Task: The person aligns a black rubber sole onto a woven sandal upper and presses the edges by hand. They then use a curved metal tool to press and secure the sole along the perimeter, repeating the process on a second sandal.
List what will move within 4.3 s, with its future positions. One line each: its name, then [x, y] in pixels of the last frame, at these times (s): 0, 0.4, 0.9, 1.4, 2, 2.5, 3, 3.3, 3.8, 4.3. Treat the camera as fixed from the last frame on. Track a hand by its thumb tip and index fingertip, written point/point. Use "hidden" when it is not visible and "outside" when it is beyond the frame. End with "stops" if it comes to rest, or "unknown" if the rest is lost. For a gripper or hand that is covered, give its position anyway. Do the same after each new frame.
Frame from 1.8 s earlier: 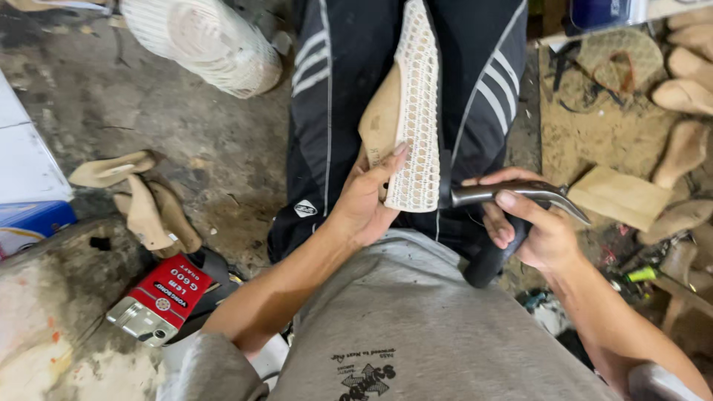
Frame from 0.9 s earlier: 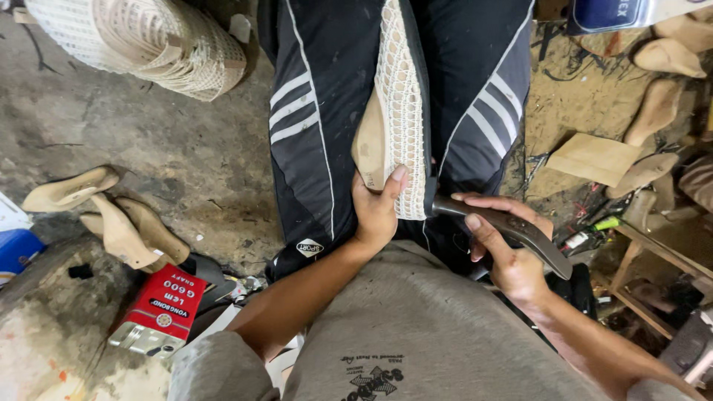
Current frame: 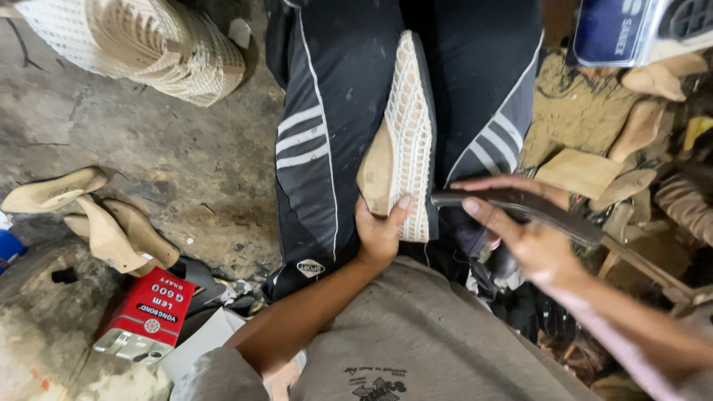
cream woven shoe on a wooden last with black sole: [401, 143] [400, 142] [399, 166] [392, 167] [394, 178] [397, 186] [389, 175] [382, 163] [385, 153] [435, 192]
curved metal hammer with black handle: [515, 207] [504, 207] [513, 211] [507, 207] [510, 187] [522, 163] [542, 110] [533, 172] [452, 289] [450, 290]
left hand: [407, 199]/[394, 179] [407, 196]/[398, 179] [408, 214]/[404, 186] [396, 214]/[391, 190] [401, 226]/[391, 200] [407, 230]/[390, 205] [399, 220]/[383, 195] [390, 205]/[374, 181] [377, 215]/[355, 175] [408, 250]/[392, 199]
right hand: [470, 201]/[467, 183] [468, 194]/[468, 180] [480, 189]/[469, 168] [464, 185]/[464, 167] [471, 176]/[471, 157] [470, 163]/[471, 140] [453, 126]/[447, 109] [448, 139]/[448, 112] [459, 235]/[445, 214] [525, 197]/[532, 189]

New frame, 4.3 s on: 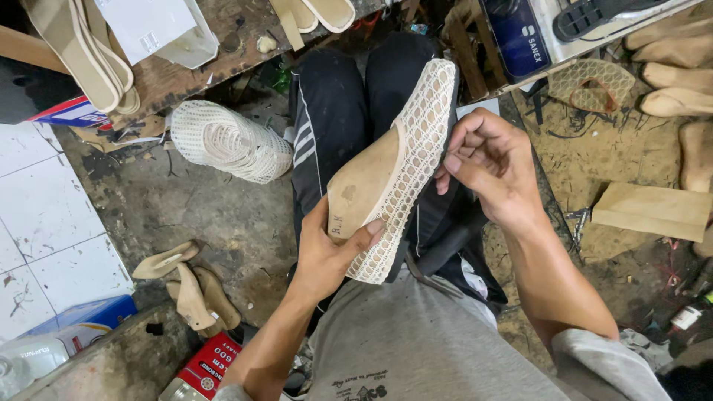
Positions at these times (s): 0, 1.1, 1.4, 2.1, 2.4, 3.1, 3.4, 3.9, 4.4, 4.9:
cream woven shoe on a wooden last with black sole: [392, 176] [326, 169] [326, 167] [376, 210] [373, 200] [387, 214] [387, 217] [385, 212] stops
curved metal hammer with black handle: [437, 265] [437, 265] [437, 265] [437, 265] [447, 249] [461, 191] [454, 187] [436, 177] [451, 169] [442, 137]
left hand: [378, 224]/[364, 190] [323, 225]/[304, 193] [325, 221]/[309, 186] [390, 183]/[369, 130] [371, 165]/[359, 113] [385, 114]/[408, 138] [384, 116]/[408, 143] [379, 114]/[406, 143] [378, 117]/[406, 147] [376, 118]/[407, 149]
right hand: [451, 156]/[454, 149] [377, 146]/[386, 136] [371, 137]/[377, 124] [408, 239]/[408, 171] [461, 275]/[425, 254] [454, 186]/[438, 183] [442, 186]/[430, 183] [434, 169]/[419, 174] [430, 172]/[428, 168] [424, 144]/[422, 141]

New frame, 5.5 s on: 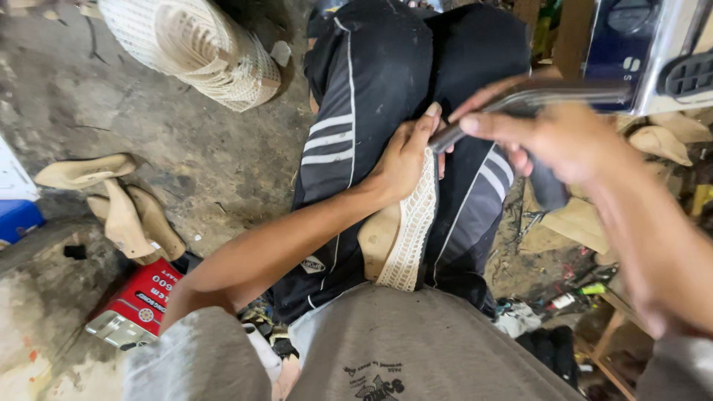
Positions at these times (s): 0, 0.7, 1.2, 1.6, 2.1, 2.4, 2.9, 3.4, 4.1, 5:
cream woven shoe on a wooden last with black sole: [403, 221] [510, 253] [454, 227] [449, 225] [410, 197] [413, 190] [412, 170] [411, 174] [407, 168] [446, 159]
curved metal hammer with black handle: [524, 109] [587, 299] [579, 354] [590, 377] [505, 333] [523, 319] [522, 309] [529, 271] [547, 224] [546, 243]
left hand: [428, 108]/[448, 144] [633, 215]/[651, 178] [558, 249]/[563, 244] [540, 256]/[548, 251] [401, 205]/[363, 159] [436, 213]/[414, 173] [430, 209]/[401, 173] [429, 220]/[410, 183] [417, 210]/[414, 178] [390, 193]/[349, 92]
right hand: [469, 129]/[466, 126] [583, 281]/[561, 234] [539, 310]/[528, 270] [558, 322]/[537, 279] [491, 312]/[477, 280] [505, 306]/[491, 276] [493, 290]/[485, 268] [490, 255]/[487, 237] [478, 213]/[476, 196] [471, 221]/[526, 149]

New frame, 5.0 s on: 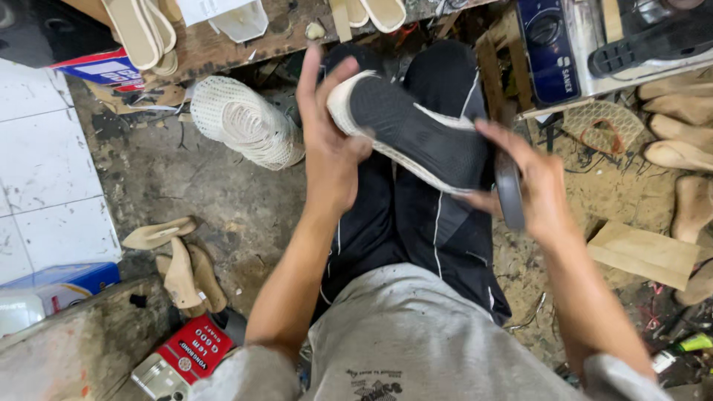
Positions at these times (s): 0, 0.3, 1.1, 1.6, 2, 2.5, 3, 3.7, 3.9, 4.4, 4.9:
cream woven shoe on a wooden last with black sole: [410, 131] [397, 119] [403, 121] [394, 112] [387, 107] [403, 85] [402, 84] [401, 92] [400, 93] [393, 90] [404, 83]
curved metal hammer with black handle: [508, 184] [543, 145] [518, 147] [458, 118] [437, 100] [547, 201] [423, 119] [480, 130] [571, 132] [528, 126] [400, 102]
left hand: [362, 142]/[330, 87] [346, 96]/[333, 69] [368, 109]/[349, 81] [372, 104]/[352, 77] [356, 91]/[339, 68] [345, 87]/[328, 69] [331, 80]/[329, 68] [326, 84]/[325, 73] [327, 84]/[324, 72] [347, 96]/[320, 62] [371, 113]/[334, 58]
right hand: [457, 198]/[478, 124] [498, 142]/[500, 112] [475, 162]/[470, 148] [432, 137]/[425, 115] [403, 120]/[420, 100] [457, 146]/[448, 109] [402, 138]/[411, 119] [448, 153]/[457, 152] [518, 162]/[510, 151] [510, 146]/[503, 152] [397, 123]/[393, 106]

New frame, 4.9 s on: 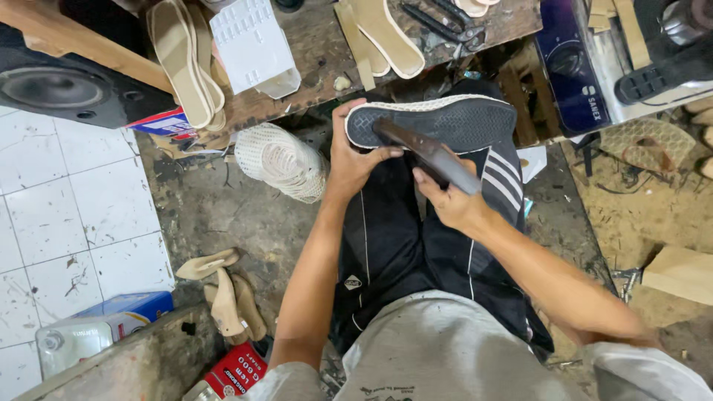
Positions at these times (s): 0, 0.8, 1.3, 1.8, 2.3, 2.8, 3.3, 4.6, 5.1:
cream woven shoe on a wooden last with black sole: [432, 124] [432, 135] [424, 159] [394, 156] [438, 154] [482, 159] [450, 170] outside outside
curved metal hammer with black handle: [429, 154] [474, 297] [491, 271] stops
left hand: [402, 153]/[365, 105] [340, 146]/[357, 123] [337, 142]/[395, 128] [438, 195]/[373, 111] [451, 192]/[408, 112] [365, 164]/[376, 141] [354, 163]/[370, 133] [402, 165]/[414, 155] [404, 167]/[415, 158]
right hand: [427, 166]/[422, 150] [480, 289]/[479, 261] [450, 195]/[478, 136] [421, 196]/[427, 109] [430, 211]/[474, 136] [577, 188]/[548, 146] [542, 184]/[492, 162] outside unknown

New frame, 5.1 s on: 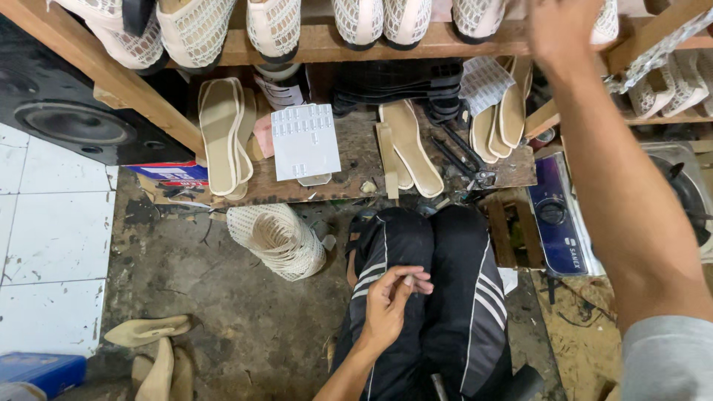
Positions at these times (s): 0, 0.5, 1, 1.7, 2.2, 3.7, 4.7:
cream woven shoe upper on a wooden last: hidden [574, 31] [432, 264] [415, 306] [412, 304] [412, 283] [405, 286]
black rubber sole: [665, 261] [665, 261] [665, 261] [675, 248] [665, 273] [452, 370] [443, 371]
left hand: [411, 277]/[422, 270] [412, 271]/[423, 264] [416, 231]/[419, 215] [418, 284]/[418, 263] [416, 283]/[415, 261] [418, 283]/[416, 231] [417, 277]/[412, 240]

